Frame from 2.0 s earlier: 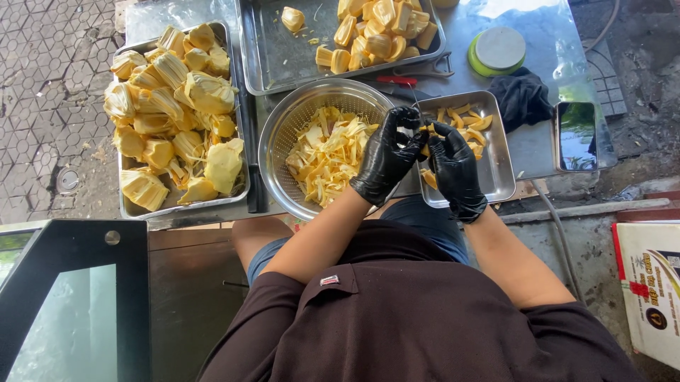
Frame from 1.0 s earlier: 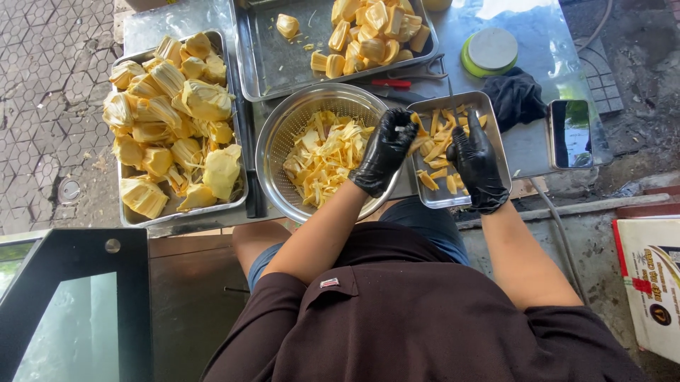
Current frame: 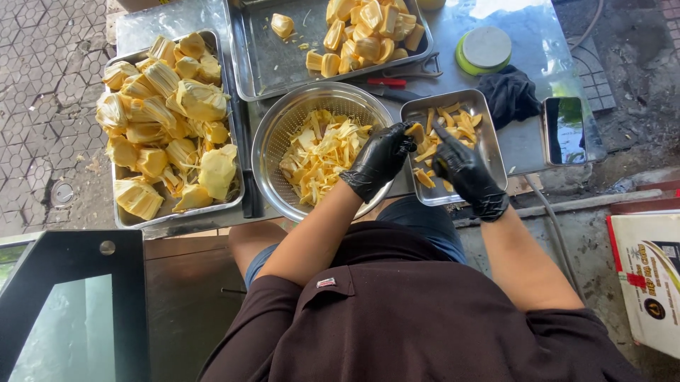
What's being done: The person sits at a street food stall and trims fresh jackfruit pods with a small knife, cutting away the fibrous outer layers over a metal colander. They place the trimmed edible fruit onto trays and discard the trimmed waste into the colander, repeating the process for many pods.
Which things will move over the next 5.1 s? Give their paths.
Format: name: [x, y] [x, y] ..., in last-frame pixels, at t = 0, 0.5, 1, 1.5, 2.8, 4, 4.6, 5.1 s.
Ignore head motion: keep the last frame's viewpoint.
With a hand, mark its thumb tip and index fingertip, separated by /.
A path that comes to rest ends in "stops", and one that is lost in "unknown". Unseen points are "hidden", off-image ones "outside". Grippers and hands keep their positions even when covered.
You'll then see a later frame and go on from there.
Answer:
small yellow-handled knife: [433, 132] [417, 131] [434, 141] [485, 132] [434, 118] [416, 155] [362, 171] [348, 171]
small yellow jackfruit piece: [413, 131] [421, 133] [427, 136] hidden hidden hidden hidden hidden
yellow jackfruit pod with pale fibres: hidden hidden hidden hidden hidden hidden [295, 157] [318, 160]
left hand: [409, 143]/[418, 127] [419, 146]/[427, 131] [429, 148]/[424, 137] [430, 138]/[431, 138] [278, 164]/[278, 145] [307, 160]/[313, 140] [304, 163]/[292, 128] [328, 170]/[323, 144]
right hand: [438, 150]/[437, 127] [429, 147]/[422, 126] [432, 142]/[431, 126] [489, 122]/[476, 128] [437, 136]/[438, 122] [414, 160]/[407, 138] [363, 174]/[349, 159] [347, 177]/[331, 143]

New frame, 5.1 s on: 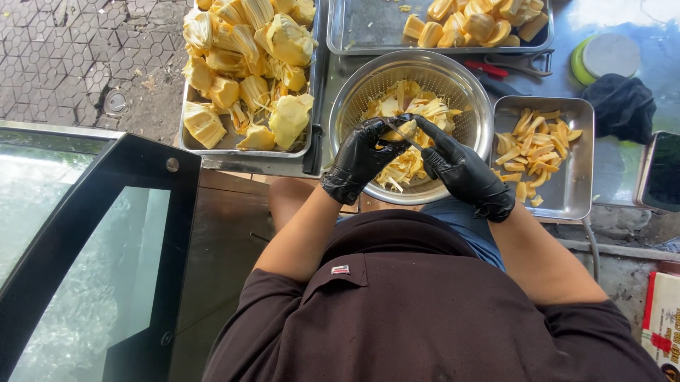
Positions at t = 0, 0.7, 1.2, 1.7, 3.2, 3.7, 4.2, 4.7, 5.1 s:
small yellow-handled knife: [427, 151] [418, 134] [424, 126] [414, 133] [404, 139] [427, 131] [425, 126] [435, 123] [422, 128]
yellow jackfruit pod with pale fibres: [399, 132] [391, 129] [394, 123] [394, 122] [387, 122] [390, 132] [399, 130] [393, 136] [384, 135]
left hand: [407, 145]/[410, 117] [400, 142]/[398, 117] [402, 139]/[382, 97] [396, 134]/[395, 103] [377, 122]/[392, 110] [387, 147]/[366, 85] [393, 144]/[397, 115] [389, 143]/[393, 116] [386, 151]/[391, 119]
right hand: [424, 157]/[419, 118] [415, 144]/[409, 123] [418, 129]/[409, 121] [421, 131]/[408, 128] [399, 155]/[403, 148] [420, 143]/[422, 127] [414, 140]/[417, 127] [426, 130]/[428, 128] [424, 135]/[422, 109]

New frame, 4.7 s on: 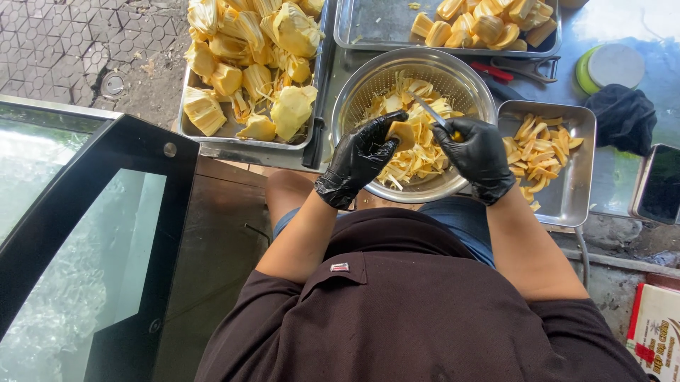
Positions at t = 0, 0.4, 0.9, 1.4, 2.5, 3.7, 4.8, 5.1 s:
small yellow-handled knife: [443, 124] [431, 128] [402, 141] [440, 126] [438, 130] [418, 132] [422, 135] [428, 130]
left hand: [397, 142]/[403, 114] [392, 150]/[399, 117] [398, 145]/[400, 123] [397, 150]/[401, 120] [397, 148]/[393, 106] [405, 138]/[388, 97] [398, 140]/[402, 117] [403, 148]/[405, 120]
right hand: [434, 131]/[435, 129] [431, 136]/[432, 109] [407, 151]/[404, 119] [435, 129]/[428, 114] [438, 133]/[432, 112] [420, 136]/[412, 117] [416, 141]/[414, 124] [418, 138]/[412, 123]

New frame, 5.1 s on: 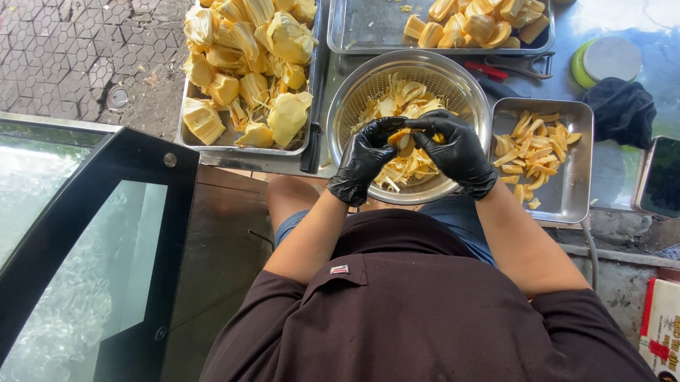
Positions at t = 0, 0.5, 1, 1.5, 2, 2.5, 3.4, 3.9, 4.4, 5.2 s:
small yellow-handled knife: [423, 131] [410, 133] [408, 139] [435, 120] [445, 137] [501, 149] [524, 164] [518, 161] [521, 166] [521, 160]
yellow jackfruit pod with pale fibres: [399, 136] [393, 134] [393, 139] [382, 132] [423, 111] [481, 134] [495, 148] [500, 141] [493, 146] [487, 159]
left hand: [400, 149]/[401, 121] [397, 141]/[397, 127] [399, 141]/[396, 136] [388, 136]/[389, 133] [426, 123]/[426, 109] [487, 145]/[488, 136] [492, 155]/[494, 150] [495, 146]/[502, 141] [485, 148]/[491, 151] [481, 157]/[488, 164]
right hand: [413, 139]/[407, 124] [401, 146]/[402, 120] [405, 150]/[405, 142] [425, 132]/[436, 117] [445, 145]/[446, 111] [500, 162]/[499, 130] [522, 166]/[526, 148] [511, 168]/[525, 139] [518, 173]/[524, 152] [516, 165]/[519, 145]

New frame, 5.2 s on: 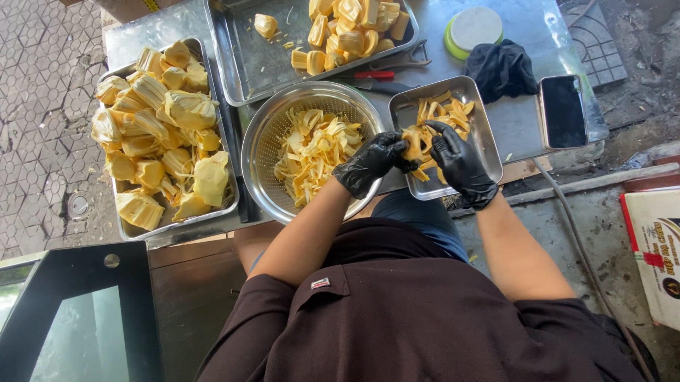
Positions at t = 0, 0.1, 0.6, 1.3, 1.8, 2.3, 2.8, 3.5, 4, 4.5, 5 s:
small yellow-handled knife: [436, 136] [446, 136] [422, 139] [420, 139] [459, 133] [471, 133] [342, 167] [366, 164] [364, 169] [364, 169] [345, 175]
pale wedge-shaped jackfruit chunk: [190, 207] [190, 207] [190, 207] [190, 207] [190, 207] [190, 207] [190, 207] [190, 207] [148, 181] [154, 212] [154, 212]
left hand: [405, 145]/[415, 147] [403, 137]/[413, 141] [403, 131]/[413, 132] [406, 143]/[409, 139] [421, 156]/[408, 153] [331, 156]/[332, 111] [225, 218]/[197, 197] [223, 199]/[207, 186] [178, 171]/[174, 168] [190, 192]/[167, 186] [181, 192]/[153, 172]
right hand: [432, 142]/[429, 123] [436, 146]/[438, 120] [422, 155]/[420, 125] [419, 157]/[419, 126] [462, 127]/[455, 116] [477, 122]/[463, 107] [334, 173]/[341, 145] [368, 179]/[366, 156] [363, 187]/[360, 160] [366, 189]/[359, 158] [345, 190]/[336, 162]

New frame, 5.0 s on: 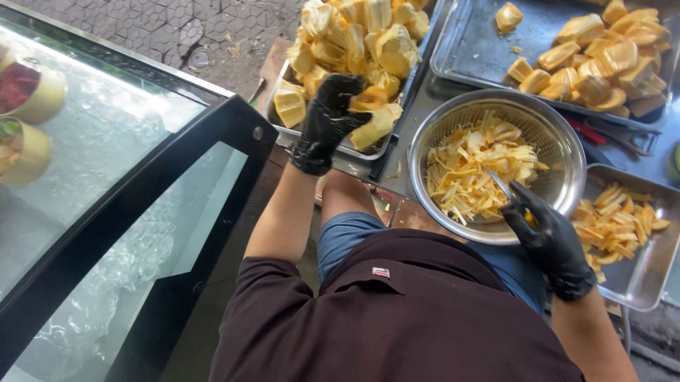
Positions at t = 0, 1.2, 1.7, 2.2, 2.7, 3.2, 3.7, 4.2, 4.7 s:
small yellow-handled knife: [515, 202] [502, 185] [497, 183] [481, 174] [498, 181] [522, 168] [503, 170] [488, 184] [496, 183]
golden jackfruit pod: [369, 100] [468, 161] [473, 166] [471, 179] [466, 180] [470, 166] [463, 157] [467, 166] [460, 168]
left hand: [367, 118]/[355, 86] [455, 171]/[470, 156] [459, 185]/[471, 162] [458, 190]/[471, 172] [451, 170]/[462, 160] [450, 166]/[470, 159] [448, 165]/[458, 147] [455, 176]/[459, 158] [453, 173]/[463, 156]
right hand: [506, 215]/[512, 184] [508, 194]/[511, 159] [490, 192]/[490, 161] [488, 190]/[484, 167] [505, 179]/[492, 184] [535, 162]/[515, 170] [508, 178]/[504, 151] [491, 198]/[489, 168] [506, 184]/[483, 171]

